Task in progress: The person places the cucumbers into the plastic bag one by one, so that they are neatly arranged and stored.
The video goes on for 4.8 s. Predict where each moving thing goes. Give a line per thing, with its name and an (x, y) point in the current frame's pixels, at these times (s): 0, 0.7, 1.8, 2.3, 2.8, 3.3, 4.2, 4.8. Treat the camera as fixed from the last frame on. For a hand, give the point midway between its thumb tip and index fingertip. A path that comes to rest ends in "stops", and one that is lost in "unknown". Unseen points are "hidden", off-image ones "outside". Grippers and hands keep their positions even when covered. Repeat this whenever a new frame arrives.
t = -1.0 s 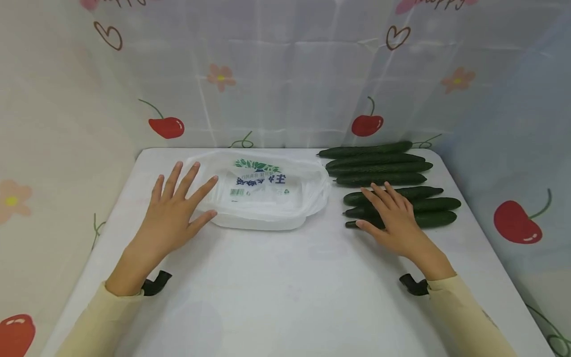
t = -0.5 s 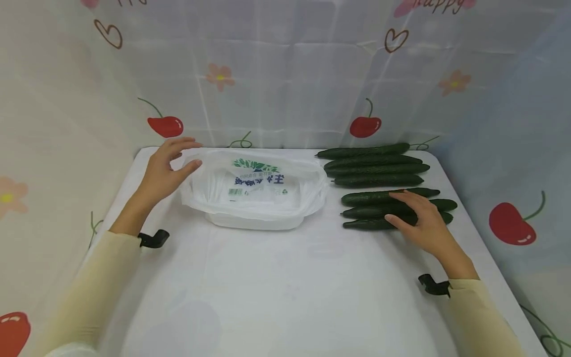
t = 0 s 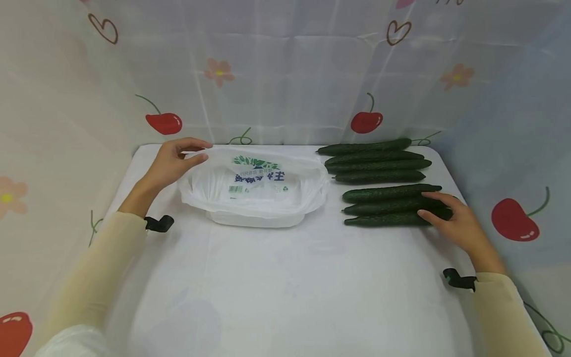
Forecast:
long tapered green cucumber: (398, 219) (398, 219) (399, 217) (399, 219) (399, 211) (395, 204) (374, 195) (346, 185)
right hand: (424, 203) (434, 210) (427, 218) (427, 220) (430, 213) (426, 207) (406, 197) (379, 185)

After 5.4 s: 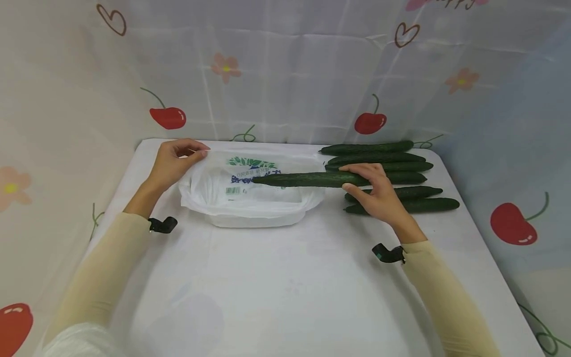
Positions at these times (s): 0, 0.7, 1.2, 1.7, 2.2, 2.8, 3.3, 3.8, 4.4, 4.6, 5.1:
long tapered green cucumber: (313, 179) (286, 176) (267, 171) (257, 168) (250, 175) (255, 179) (261, 185) stops
right hand: (345, 179) (314, 173) (292, 167) (280, 162) (273, 170) (282, 171) (296, 184) (303, 185) (364, 190) (384, 196) (418, 203)

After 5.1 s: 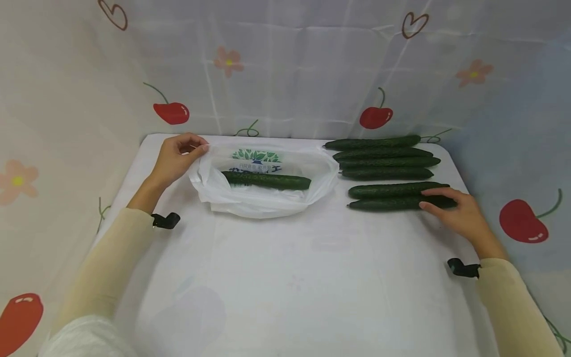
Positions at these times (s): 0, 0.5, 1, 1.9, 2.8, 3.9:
long tapered green cucumber: (406, 204) (406, 204) (405, 205) (405, 205) (404, 201) (396, 192)

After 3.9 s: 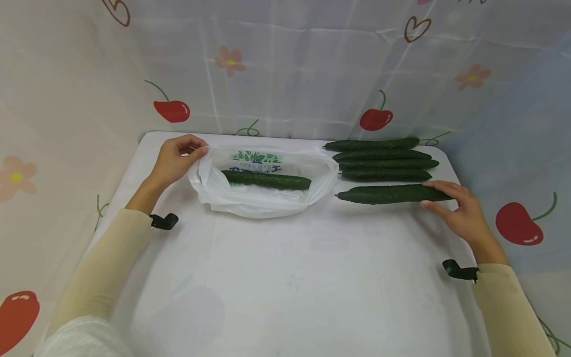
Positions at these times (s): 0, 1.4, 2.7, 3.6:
long tapered green cucumber: (395, 194) (366, 177) (329, 174) (311, 172)
right hand: (428, 195) (399, 179) (364, 172) (343, 170)

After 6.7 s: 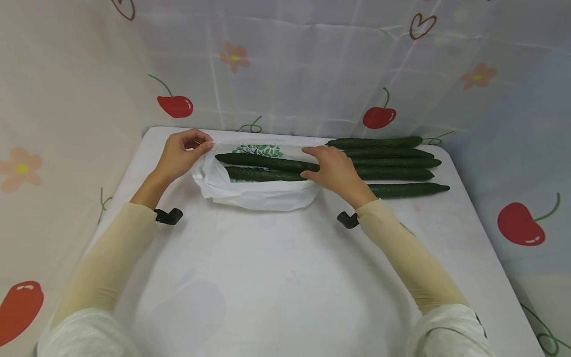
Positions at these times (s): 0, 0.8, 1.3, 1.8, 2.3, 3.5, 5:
right hand: (304, 164) (329, 172) (378, 176) (415, 181) (437, 184) (422, 188) (426, 199)

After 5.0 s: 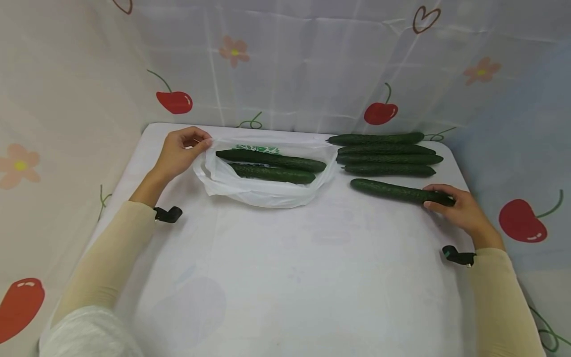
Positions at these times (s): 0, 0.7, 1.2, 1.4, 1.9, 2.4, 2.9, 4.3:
slender dark green cucumber: (401, 192) (402, 191) (400, 185) (399, 182) (392, 173) (380, 167) (362, 164) (308, 159)
right hand: (427, 196) (427, 195) (427, 190) (427, 188) (420, 180) (406, 173) (390, 167) (337, 157)

